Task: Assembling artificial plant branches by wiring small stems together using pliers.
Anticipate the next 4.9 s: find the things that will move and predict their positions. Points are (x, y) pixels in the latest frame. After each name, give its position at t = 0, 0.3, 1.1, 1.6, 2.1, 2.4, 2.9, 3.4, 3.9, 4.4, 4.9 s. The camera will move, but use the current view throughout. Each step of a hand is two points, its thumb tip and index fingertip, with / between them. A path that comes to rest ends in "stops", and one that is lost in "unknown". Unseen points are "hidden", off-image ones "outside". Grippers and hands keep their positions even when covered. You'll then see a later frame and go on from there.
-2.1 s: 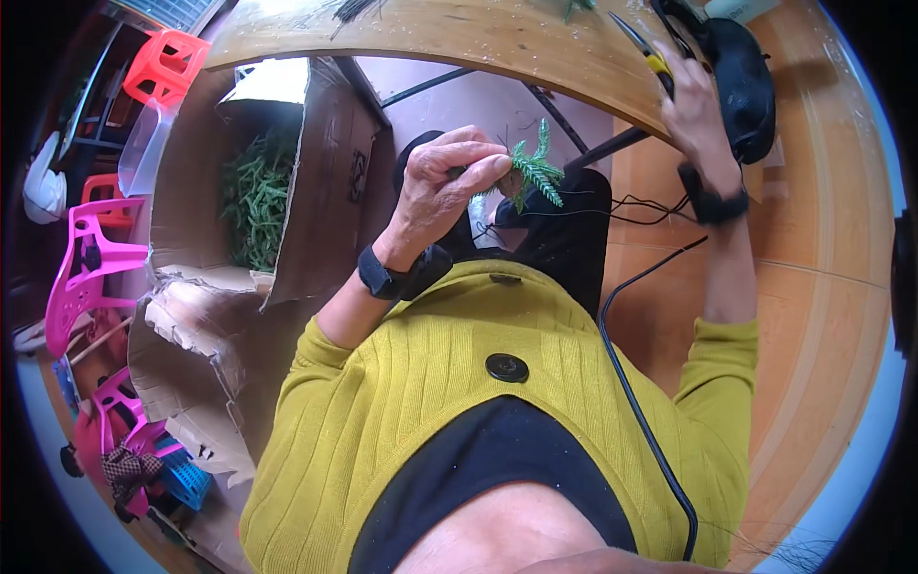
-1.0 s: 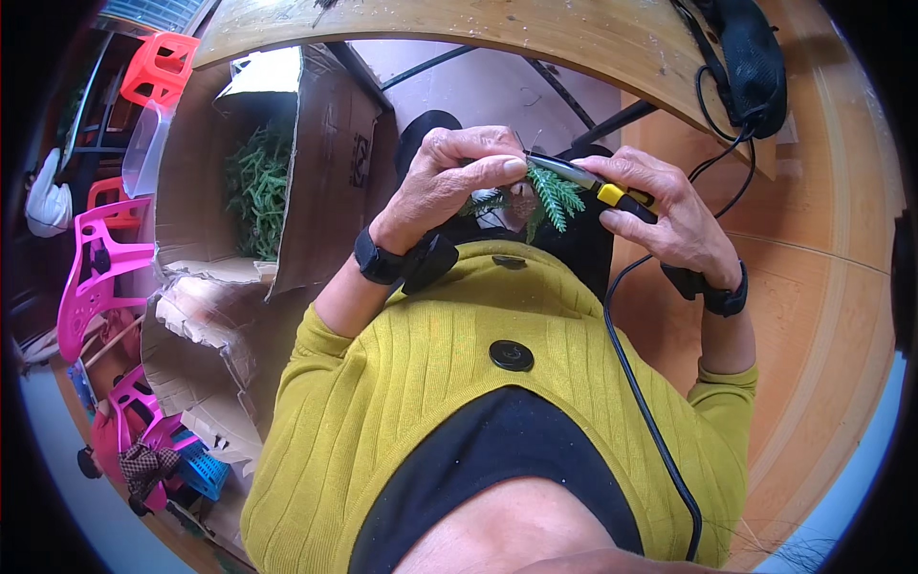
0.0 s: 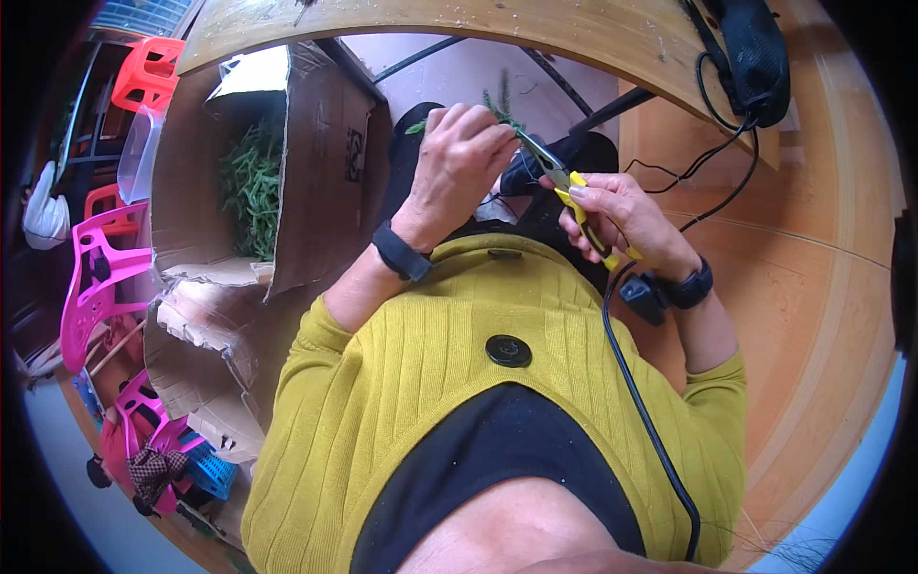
green artificial plant sprig: (498, 115) (510, 122) (528, 173) (494, 107) (517, 159) (530, 174) (520, 147) (517, 189) (519, 208) (519, 177) (518, 194)
yellow and black needle-nose pliers: (569, 189) (572, 183) (590, 197) (567, 192) (595, 186) (597, 191) (583, 185) (590, 186) (596, 203) (581, 193) (592, 199)
left hand: (515, 141)/(514, 128) (512, 138)/(517, 125) (518, 162)/(528, 147) (516, 142)/(513, 136) (520, 150)/(524, 138) (525, 158)/(533, 147) (525, 159)/(525, 151) (515, 154)/(528, 152) (521, 181)/(535, 170) (518, 165)/(521, 160) (513, 159)/(529, 157)
right hand: (574, 211)/(555, 187) (574, 204)/(572, 154) (598, 218)/(577, 164) (580, 217)/(568, 165) (604, 205)/(590, 150) (609, 208)/(594, 155) (588, 214)/(572, 167) (600, 199)/(583, 148) (599, 219)/(581, 167) (586, 214)/(573, 164) (593, 216)/(581, 164)

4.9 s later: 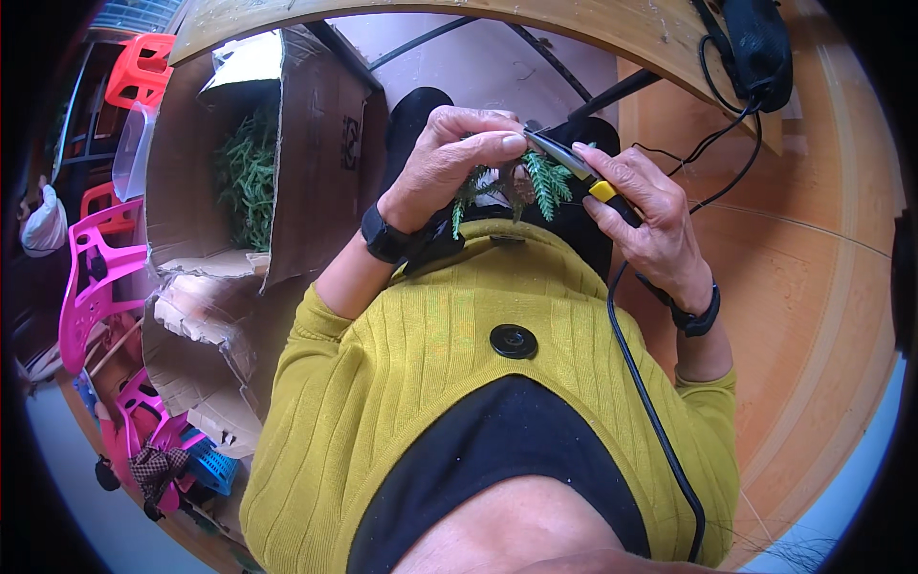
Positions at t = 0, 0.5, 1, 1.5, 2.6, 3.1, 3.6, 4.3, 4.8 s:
green artificial plant sprig: (519, 177) (521, 156) (519, 166) (525, 174) (510, 163) (516, 169) (518, 169) (511, 140) (518, 170)
yellow and black needle-nose pliers: (595, 182) (576, 194) (591, 182) (596, 184) (603, 176) (597, 176) (599, 171) (593, 175) (599, 199)
left hand: (514, 141)/(531, 139) (513, 147)/(510, 133) (516, 145)/(524, 137) (526, 149)/(537, 142) (519, 141)/(524, 128) (526, 145)/(532, 134) (520, 146)/(525, 134) (530, 157)/(532, 137) (530, 196)/(544, 156)
right hand: (596, 200)/(583, 146) (587, 222)/(555, 193) (594, 204)/(584, 149) (600, 200)/(591, 147) (608, 198)/(596, 146) (604, 199)/(589, 145) (610, 195)/(584, 139) (600, 197)/(576, 162) (614, 214)/(572, 209)

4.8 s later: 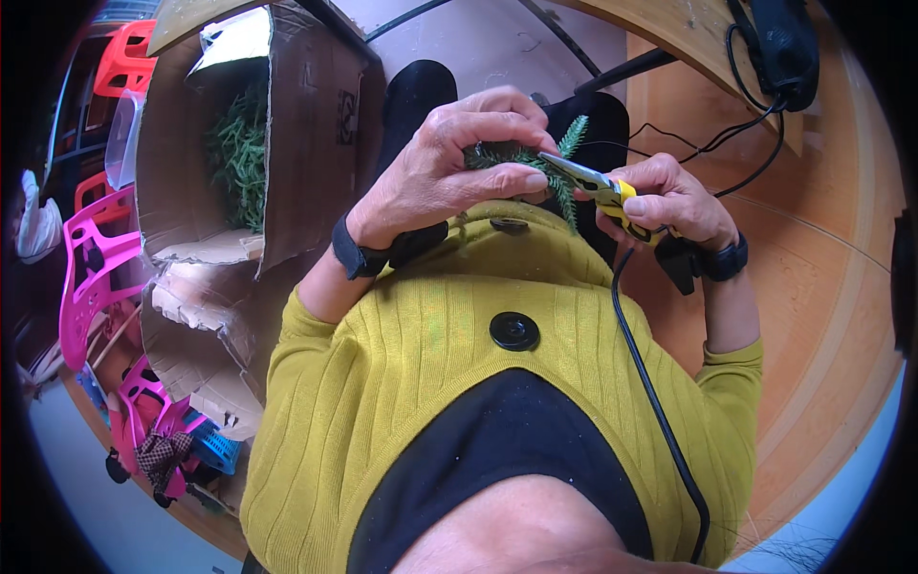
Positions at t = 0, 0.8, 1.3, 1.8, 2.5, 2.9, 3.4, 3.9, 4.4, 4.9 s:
green artificial plant sprig: (528, 161) (516, 178) (518, 194) (523, 184) (525, 184) (526, 185) (544, 183) (533, 168) (538, 153) (544, 156)
yellow and black needle-nose pliers: (614, 194) (622, 205) (620, 208) (616, 212) (601, 226) (600, 235) (636, 233) (579, 159) (594, 130) (600, 122)
left hand: (541, 191)/(557, 146) (523, 213)/(533, 168) (527, 232)/(542, 191) (529, 224)/(539, 180) (528, 206)/(534, 175) (526, 203)/(532, 174) (529, 208)/(532, 179) (542, 183)/(540, 151) (545, 166)/(554, 147) (545, 148)/(559, 127)
right hand: (631, 212)/(583, 201) (631, 226)/(602, 168) (631, 224)/(599, 175) (625, 227)/(598, 178) (606, 244)/(586, 192) (605, 251)/(592, 199) (622, 253)/(625, 195) (559, 195)/(581, 134) (566, 170)/(572, 124) (575, 158)/(572, 124)

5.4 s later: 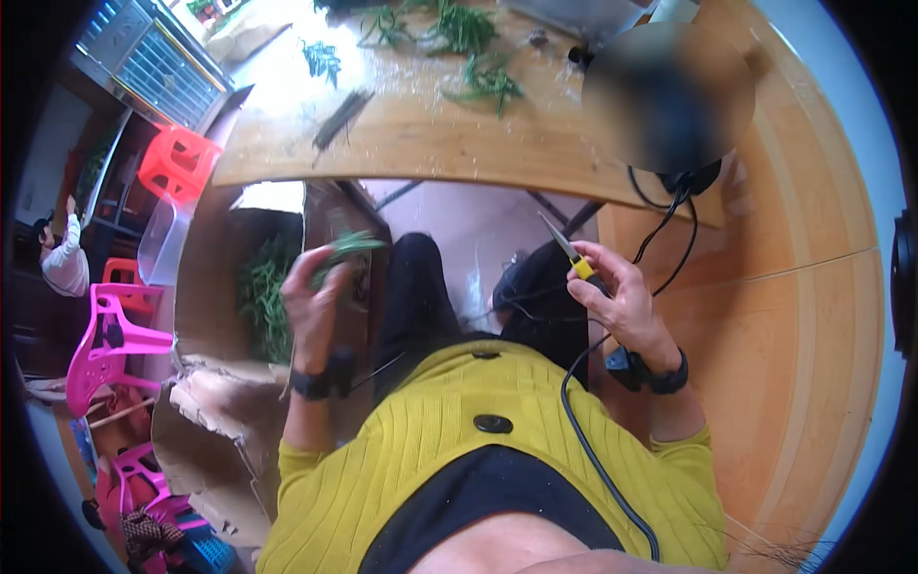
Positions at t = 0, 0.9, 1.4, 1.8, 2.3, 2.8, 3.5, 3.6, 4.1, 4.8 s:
yellow and black needle-nose pliers: (581, 265) (562, 117) (574, 123) (576, 110) stops
short thin piece of wire: hidden hidden hidden hidden hidden hidden hidden hidden (370, 116) (416, 143)
left hand: (348, 268)/(339, 252) (292, 292)/(281, 288) (381, 291)/(381, 284) (446, 309)/(443, 304) (434, 283)/(432, 258) (435, 276)/(427, 253) (427, 260)/(418, 259) stops
right hand: (569, 283)/(570, 246) (562, 128)/(570, 104) (578, 129)/(581, 102) (759, 194)/(740, 56) unknown

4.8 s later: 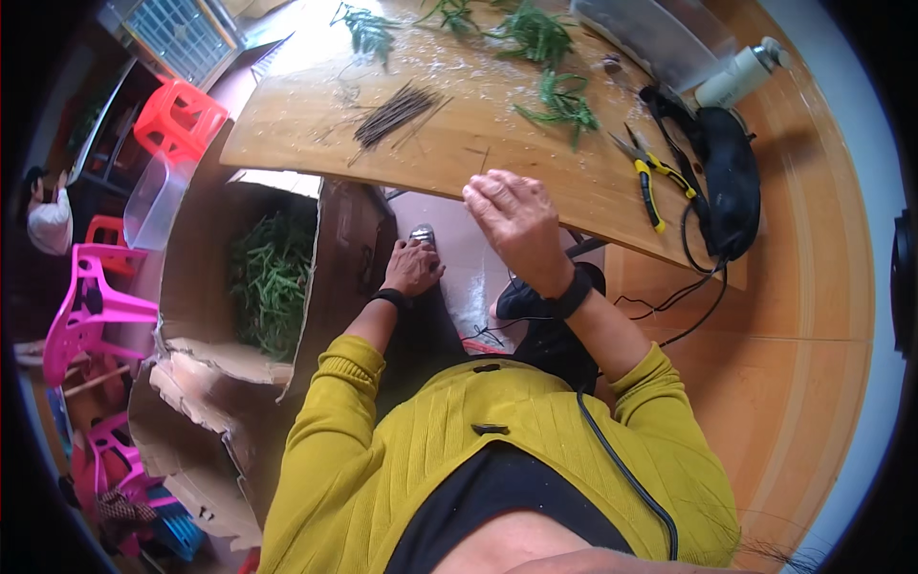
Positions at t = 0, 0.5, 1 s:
right hand: (478, 211)/(474, 188) (666, 137)/(652, 126) (678, 79)/(671, 79)

